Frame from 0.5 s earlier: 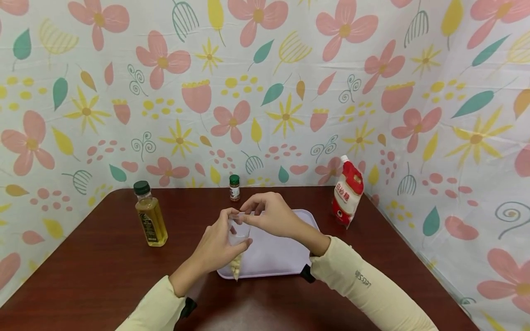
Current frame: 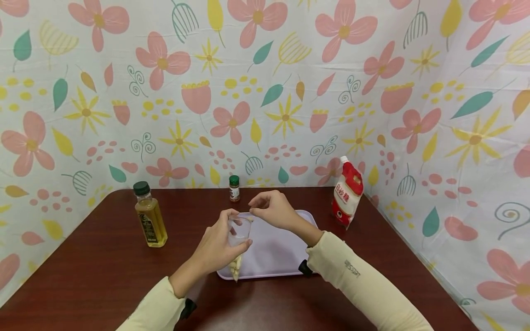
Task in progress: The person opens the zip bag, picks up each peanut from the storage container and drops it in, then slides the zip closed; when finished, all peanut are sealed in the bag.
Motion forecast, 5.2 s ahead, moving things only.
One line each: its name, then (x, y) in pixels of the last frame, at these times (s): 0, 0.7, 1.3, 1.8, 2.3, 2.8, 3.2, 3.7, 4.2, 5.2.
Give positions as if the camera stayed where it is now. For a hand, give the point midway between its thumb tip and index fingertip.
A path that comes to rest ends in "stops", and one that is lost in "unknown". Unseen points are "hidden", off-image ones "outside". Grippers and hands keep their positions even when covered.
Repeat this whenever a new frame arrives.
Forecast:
clear zip bag with peanuts: (238, 248) (236, 249) (236, 248) (235, 248) (235, 247) (237, 247) (240, 248) (241, 247) (244, 247) (252, 239)
peanut in shell: (250, 220) (250, 220) (250, 220) (250, 220) (249, 218) (253, 214) (255, 215) (259, 205) (252, 213) hidden
left hand: (254, 226) (253, 225) (251, 226) (250, 226) (250, 225) (253, 225) (255, 224) (256, 224) (260, 224) (264, 222)
right hand: (258, 210) (258, 212) (258, 215) (259, 218) (258, 221) (261, 217) (264, 217) (266, 207) (260, 214) (271, 230)

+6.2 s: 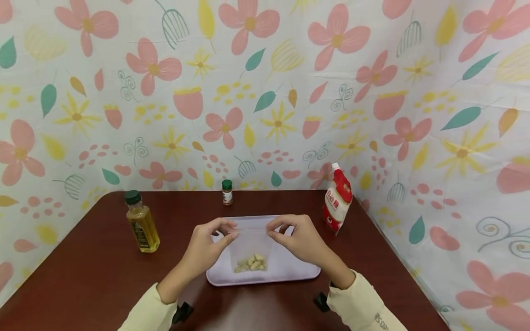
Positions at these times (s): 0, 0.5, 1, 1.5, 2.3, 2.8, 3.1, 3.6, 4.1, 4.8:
clear zip bag with peanuts: (250, 249) (250, 242) (250, 238) (250, 239) (250, 245) (248, 246) (247, 244) (240, 247) (219, 258) (183, 263)
left hand: (247, 232) (243, 229) (248, 228) (253, 228) (256, 230) (252, 233) (248, 232) (238, 233) (214, 243) (180, 249)
right hand: (276, 233) (276, 224) (273, 226) (255, 229) (255, 231) (258, 231) (266, 230) (270, 232) (251, 245) (219, 250)

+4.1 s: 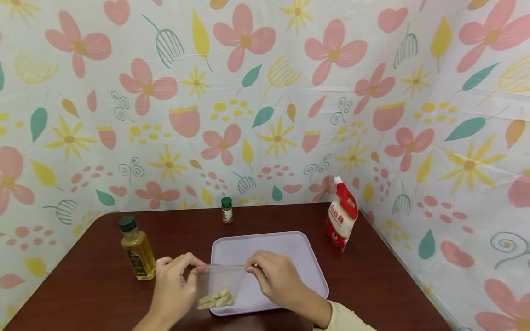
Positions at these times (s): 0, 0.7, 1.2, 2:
clear zip bag with peanuts: (219, 286) (182, 293) (188, 281) (193, 273)
left hand: (215, 269) (177, 277) (183, 260) (215, 245)
right hand: (254, 270) (220, 276) (218, 257) (237, 245)

